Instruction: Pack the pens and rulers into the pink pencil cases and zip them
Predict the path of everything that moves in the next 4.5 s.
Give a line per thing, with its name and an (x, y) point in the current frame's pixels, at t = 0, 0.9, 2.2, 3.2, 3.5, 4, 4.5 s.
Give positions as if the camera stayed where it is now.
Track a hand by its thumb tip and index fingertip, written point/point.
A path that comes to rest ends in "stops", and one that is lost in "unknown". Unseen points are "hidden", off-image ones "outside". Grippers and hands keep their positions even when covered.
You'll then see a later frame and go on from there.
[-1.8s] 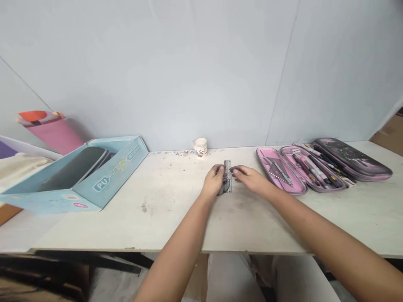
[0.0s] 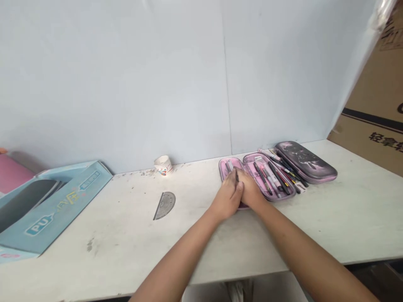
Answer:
pink hard-shell pencil case: (257, 178) (257, 178) (257, 178) (221, 205) (225, 196) (226, 183) (217, 174)
short clear straight ruler: (236, 178) (225, 196) hidden (228, 225) hidden hidden hidden
gray translucent protractor: (164, 206) (166, 211) (220, 178) (227, 219) hidden hidden hidden
left hand: (242, 182)/(240, 169) (137, 198)/(157, 189) (198, 200)/(199, 185) (209, 241)/(213, 230) (228, 226)/(223, 199) (238, 178)/(225, 170) (217, 162)/(208, 166)
right hand: (235, 179)/(230, 169) (181, 190)/(177, 193) (221, 179)/(219, 165) (247, 179)/(247, 180) (246, 170)/(243, 173) (253, 160)/(242, 165) (232, 184)/(231, 181)

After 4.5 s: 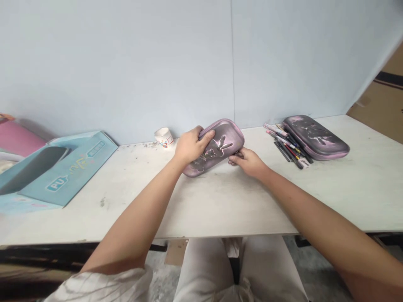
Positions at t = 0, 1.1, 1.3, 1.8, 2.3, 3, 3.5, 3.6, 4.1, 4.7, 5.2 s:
pink hard-shell pencil case: (214, 148) (224, 162) (225, 166) (220, 167) (214, 169) (209, 167) (216, 170) (213, 165) (276, 178) (251, 154) (145, 188)
left hand: (214, 133)/(205, 139) (243, 159)/(227, 149) (243, 161)/(229, 151) (236, 156)/(230, 154) (229, 158)/(229, 151) (182, 157)/(193, 151) unknown
right hand: (229, 158)/(228, 156) (264, 145)/(267, 150) (250, 145)/(258, 147) (232, 154)/(246, 154) (216, 143)/(224, 148) (212, 148)/(222, 151) (200, 176)/(208, 150) (200, 168)/(206, 130) (297, 166)/(317, 135) (249, 179)/(264, 155) (141, 189)/(159, 192)

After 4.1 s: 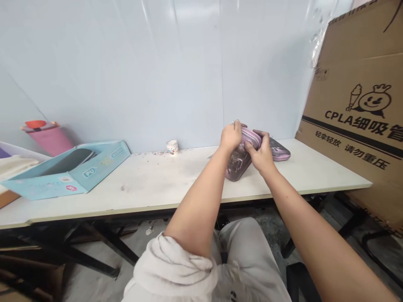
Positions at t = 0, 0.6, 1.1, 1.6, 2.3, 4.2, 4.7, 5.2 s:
pink hard-shell pencil case: (241, 154) (231, 149) (163, 175) (142, 174) (140, 170) stops
pink hard-shell pencil case: (277, 149) (277, 149) (277, 149) (277, 149) (268, 143) (222, 131) (204, 137) (203, 140)
gray triangular set square: (211, 156) (211, 156) (211, 156) (211, 156) (234, 152) (204, 154) hidden hidden
left hand: (238, 120)/(247, 130) (228, 153)/(220, 143) (161, 169)/(153, 166) (146, 169)/(149, 165) (240, 156)/(235, 150) unknown
right hand: (247, 144)/(254, 132) (231, 163)/(240, 152) (161, 172)/(169, 180) (149, 176)/(150, 179) (271, 140)/(274, 139) (229, 145)/(237, 133) (225, 148)/(227, 141) (219, 151)/(224, 149)

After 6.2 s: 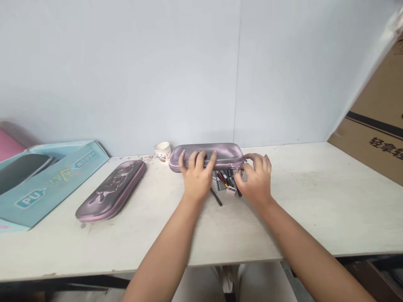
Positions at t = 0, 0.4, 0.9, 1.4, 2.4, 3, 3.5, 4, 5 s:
pink hard-shell pencil case: (207, 157) (209, 158) (229, 160) (217, 150) (214, 150) (227, 156) (300, 167) (308, 165) (307, 171)
left hand: (209, 166)/(217, 153) (210, 167)/(217, 154) (216, 169)/(220, 155) (217, 162)/(213, 155) (208, 155)/(211, 156) (221, 156)/(221, 155) (274, 168)/(269, 160) (300, 177)/(292, 163) (219, 160)/(225, 157)
right hand: (242, 172)/(239, 171) (245, 168)/(244, 169) (252, 160)/(249, 161) (258, 157)/(253, 160) (254, 143)/(250, 150) (260, 161)/(258, 156) (352, 171)/(344, 169) (299, 171)/(293, 160) (244, 160)/(243, 161)

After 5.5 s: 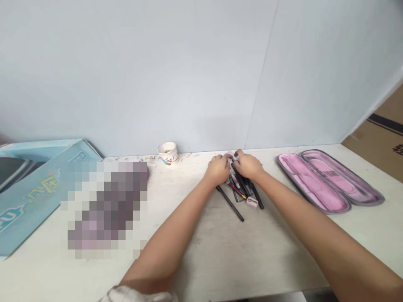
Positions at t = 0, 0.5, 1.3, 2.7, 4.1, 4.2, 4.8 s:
thick pale pink marker: (230, 162) (251, 172) (259, 177) (234, 182) (228, 180) (229, 181) (245, 190)
left hand: (228, 164)/(232, 159) (252, 162)/(256, 155) (272, 171)/(266, 179) (245, 188)/(243, 187) (238, 185)/(234, 176) (238, 185)/(234, 176) (252, 196)/(250, 201)
right hand: (237, 162)/(237, 155) (256, 182)/(253, 175) (270, 172)/(261, 168) (275, 174)/(279, 169) (271, 179)/(268, 174) (270, 180)/(266, 175) (261, 182)/(259, 175)

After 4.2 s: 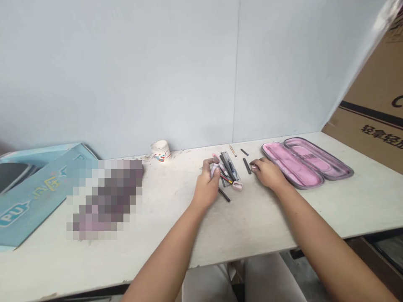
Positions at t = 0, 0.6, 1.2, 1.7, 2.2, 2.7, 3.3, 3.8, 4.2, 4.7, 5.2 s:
thick pale pink marker: (214, 169) (224, 175) (226, 173) (220, 170) (196, 175) (192, 177) (204, 174) (309, 136) (341, 148) (335, 157) (329, 166)
left hand: (220, 170)/(218, 164) (231, 178)/(231, 184) (232, 179)/(233, 181) (229, 173)/(225, 167) (193, 160)/(209, 164) (188, 162)/(202, 166) (190, 159)/(206, 163) (295, 138)/(287, 140) (330, 183)/(323, 168) (297, 182)/(296, 175) (236, 172)/(238, 172)
right hand: (254, 168)/(251, 165) (236, 164)/(236, 159) (232, 168)/(230, 166) (231, 169)/(223, 169) (227, 178)/(218, 180) (225, 180)/(214, 189) (230, 175)/(219, 185) (297, 153)/(293, 158) (334, 156)/(335, 154) (303, 160)/(305, 157) (246, 168)/(250, 167)

